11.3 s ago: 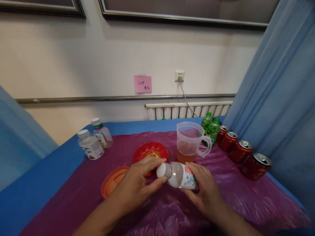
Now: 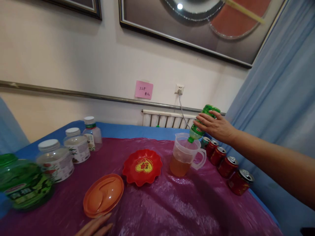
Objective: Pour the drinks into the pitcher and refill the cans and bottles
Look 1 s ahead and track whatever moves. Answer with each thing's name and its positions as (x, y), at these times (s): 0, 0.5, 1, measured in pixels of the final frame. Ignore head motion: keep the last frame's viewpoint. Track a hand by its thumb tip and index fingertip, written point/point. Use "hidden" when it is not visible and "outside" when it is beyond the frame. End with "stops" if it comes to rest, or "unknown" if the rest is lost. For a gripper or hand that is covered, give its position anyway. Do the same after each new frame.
right hand: (204, 127)/(192, 125) (200, 128)/(188, 129) (208, 128)/(205, 119)

